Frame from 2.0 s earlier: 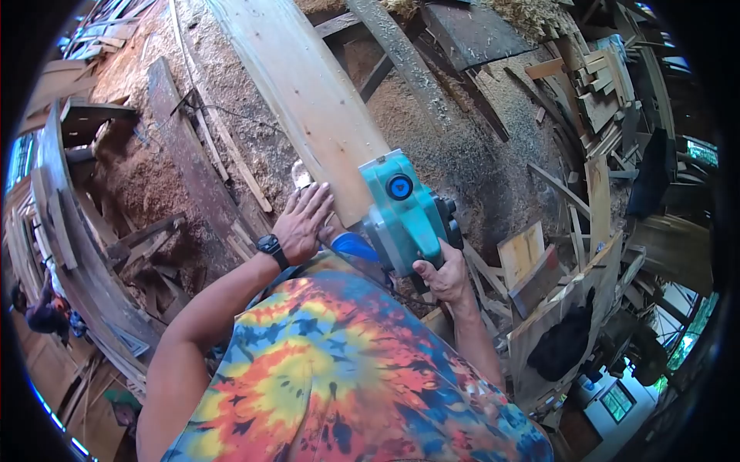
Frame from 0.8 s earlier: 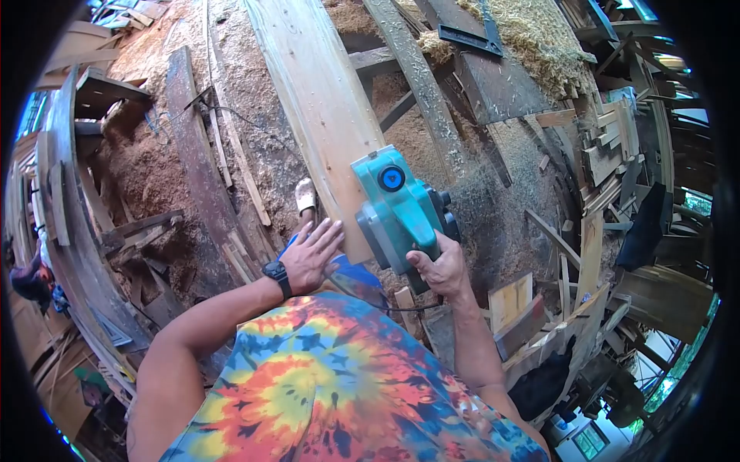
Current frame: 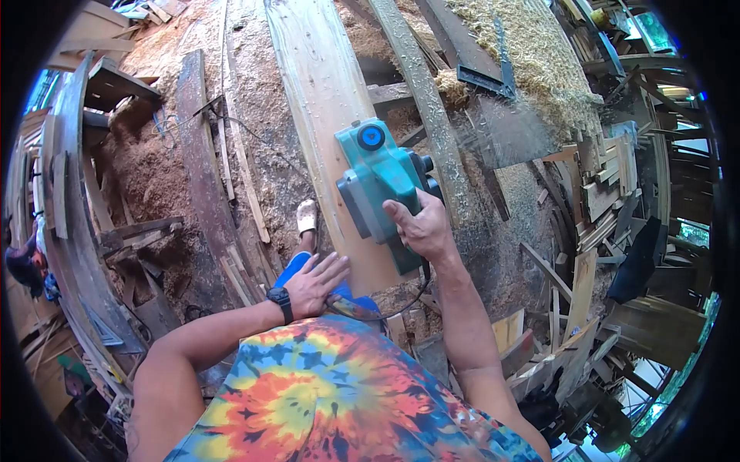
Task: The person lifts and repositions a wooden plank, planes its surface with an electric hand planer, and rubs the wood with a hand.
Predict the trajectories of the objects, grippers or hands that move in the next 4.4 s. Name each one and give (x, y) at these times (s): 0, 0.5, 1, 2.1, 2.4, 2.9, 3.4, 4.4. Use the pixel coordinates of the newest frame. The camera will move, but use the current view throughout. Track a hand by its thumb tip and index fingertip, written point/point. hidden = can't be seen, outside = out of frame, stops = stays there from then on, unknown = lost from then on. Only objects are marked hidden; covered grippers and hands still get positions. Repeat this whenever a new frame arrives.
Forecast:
teal electric hand planer: (384, 187) (363, 139) (339, 80) outside outside outside outside outside
black power cord: (391, 314) (387, 292) (356, 220) (313, 77) (308, 61) (306, 42) (293, 12) outside
left hand: (337, 297)/(345, 269) (337, 297)/(346, 270) (305, 189)/(311, 161) (279, 43)/(276, 23) (278, 45)/(276, 24) (279, 44)/(276, 24) (259, 29)/(263, 5) outside
right hand: (385, 202)/(388, 201) (364, 132)/(375, 149) (343, 71)/(354, 93) outside outside outside outside outside

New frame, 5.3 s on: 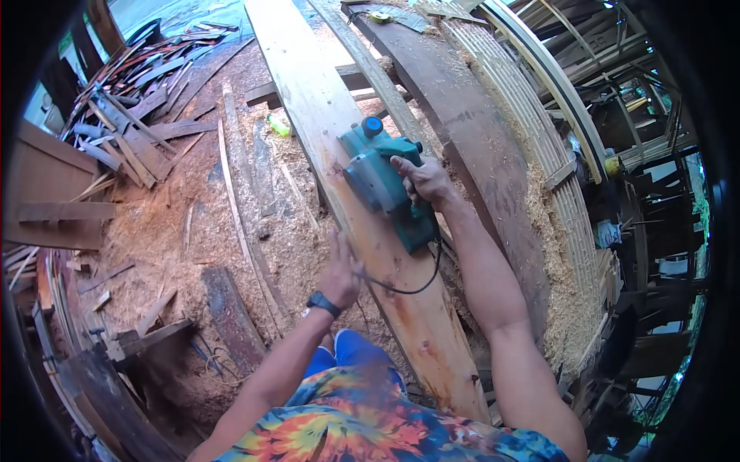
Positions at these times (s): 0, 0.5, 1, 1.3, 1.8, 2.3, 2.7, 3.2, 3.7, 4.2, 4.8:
teal electric hand planer: (387, 177) (367, 138) (342, 97) (328, 73) (309, 37) (297, 18) (288, 4) outside outside (302, 3) (334, 314)
black power cord: (412, 291) (400, 263) (389, 230) (365, 186) (332, 117) (318, 82) (307, 62) (294, 53) (281, 33) (305, 95) (304, 247)
left hand: (361, 265)/(342, 232) (355, 246)/(329, 211) (354, 253)/(331, 217) (330, 251)/(326, 214) (284, 143)/(281, 112) (280, 95)/(273, 76) (267, 83)/(262, 65) (269, 75)/(265, 73) (267, 56)/(260, 57) (240, 122)/(241, 133) (318, 122)/(331, 98)
right hand: (393, 159)/(402, 176) (368, 117)/(379, 134) (341, 72)/(353, 88) (328, 53)/(340, 68) (304, 19)/(315, 31) (293, 3)/(301, 14) outside/(295, 1) outside outside (303, 8)/(309, 9) (335, 339)/(350, 338)

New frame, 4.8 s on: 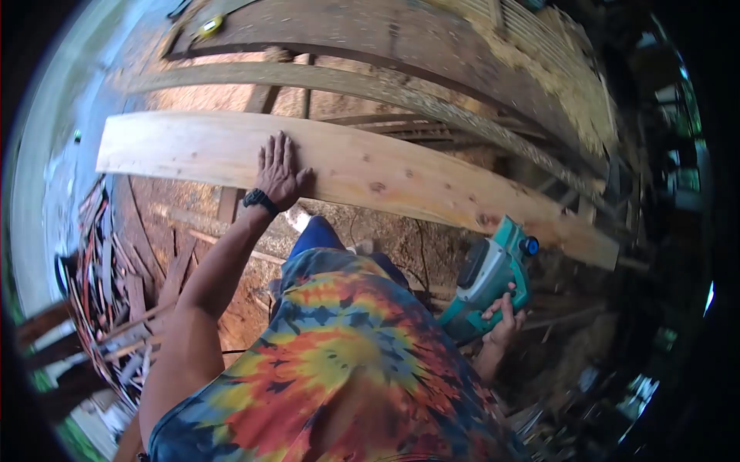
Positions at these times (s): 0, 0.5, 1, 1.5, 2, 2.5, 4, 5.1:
teal electric hand planer: (488, 281) (483, 396) (528, 390) (581, 372) (591, 351) (605, 329) (625, 272) (622, 269)
black power cord: (421, 260) (479, 305) (527, 340) (562, 365) (573, 330) (593, 323) hidden (600, 268)
left hand: (309, 169)/(288, 138) (494, 221)/(509, 193) (553, 247)/(568, 231) (578, 261)/(589, 247) (599, 259)/(606, 244) (608, 267)/(614, 252) (597, 285)/(590, 285) (597, 283)/(591, 282)
right hand: (506, 295)/(508, 283) (506, 412)/(501, 407) (548, 408)/(542, 400) (598, 389)/(592, 382) (604, 362)/(599, 357) (616, 334)/(611, 331) (632, 277)/(626, 271) (625, 274)/(620, 265)

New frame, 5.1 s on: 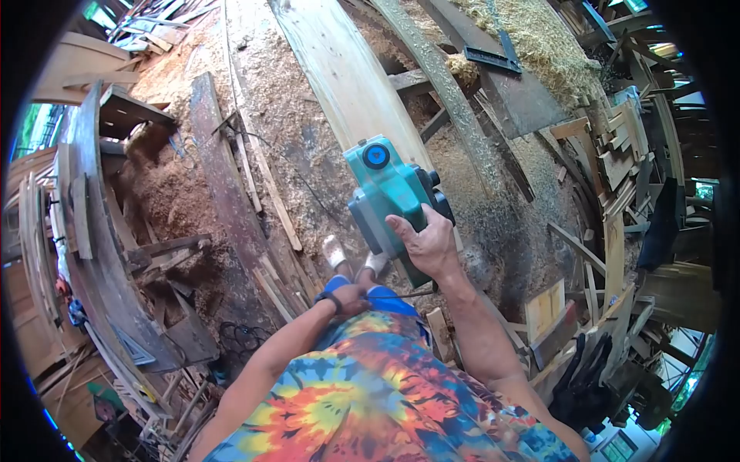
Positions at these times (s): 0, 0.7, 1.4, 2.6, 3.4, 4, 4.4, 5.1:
teal electric hand planer: (392, 202) (340, 97) (287, 20) outside outside outside outside outside
black power cord: (407, 296) (340, 254) (308, 173) (256, 62) (248, 7) outside outside outside
left hand: (371, 306)/(367, 298) (279, 305)/(273, 300) (242, 219)/(239, 221) (207, 98)/(204, 108) (200, 34)/(197, 45) (198, 9)/(194, 19) outside/(191, 4) outside
right hand: (388, 219)/(407, 218) (321, 91)/(348, 103) (279, 10)/(294, 18) outside outside outside outside outside

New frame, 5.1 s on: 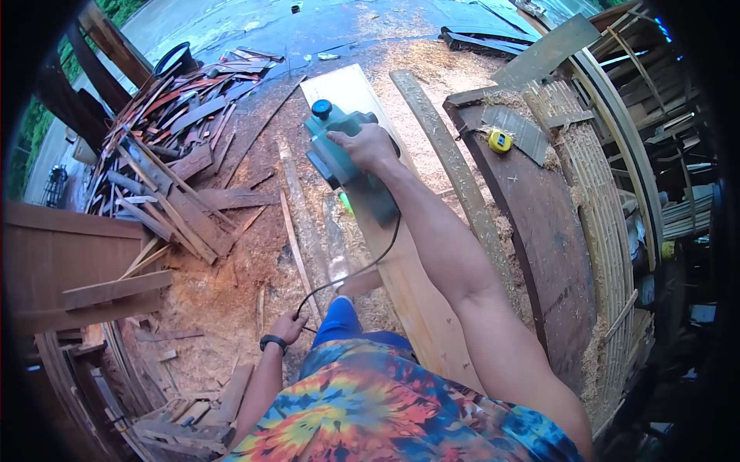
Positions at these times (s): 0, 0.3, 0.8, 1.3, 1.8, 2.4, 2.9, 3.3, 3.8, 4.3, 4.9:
teal electric hand planer: (349, 154) (333, 118) (312, 78) (381, 180) (435, 450) outside outside outside outside outside outside
black power cord: (357, 271) (342, 245) (318, 198) hidden hidden hidden hidden hidden outside outside outside
left hand: (306, 316)/(302, 322) (294, 284)/(290, 293) (276, 255)/(275, 263) (262, 324)/(260, 323) (322, 311)/(325, 305) (456, 428)/(482, 417) outside outside outside outside outside
right hand: (329, 134)/(354, 151) (313, 94)/(333, 108) (296, 59)/(310, 60) (378, 197)/(398, 179) outside outside outside outside outside outside outside

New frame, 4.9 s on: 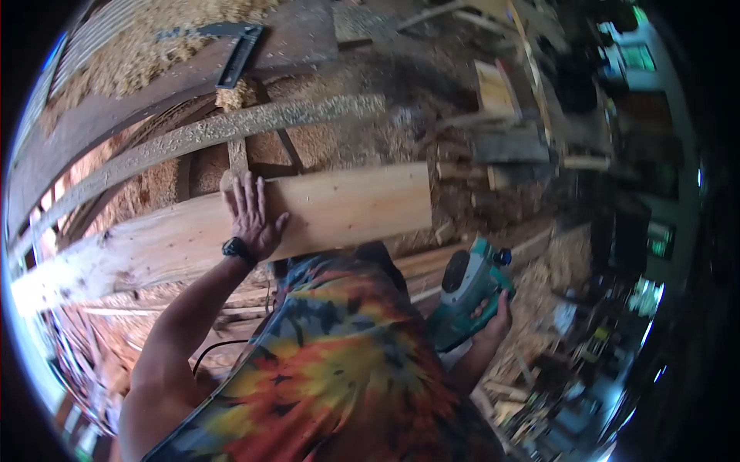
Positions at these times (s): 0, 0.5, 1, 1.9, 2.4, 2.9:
teal electric hand planer: (469, 295) (475, 143) (385, 37) (300, 18) stops
black power cord: (217, 344) hidden hidden (378, 78) (349, 82) (349, 82)
left hand: (284, 214)/(259, 177) (310, 169)/(299, 177) (307, 158)/(302, 171) stops
right hand: (506, 290)/(493, 289) (488, 135)/(488, 134) (394, 3)/(394, 8) outside (333, 55)/(315, 33) (380, 121)/(357, 88)

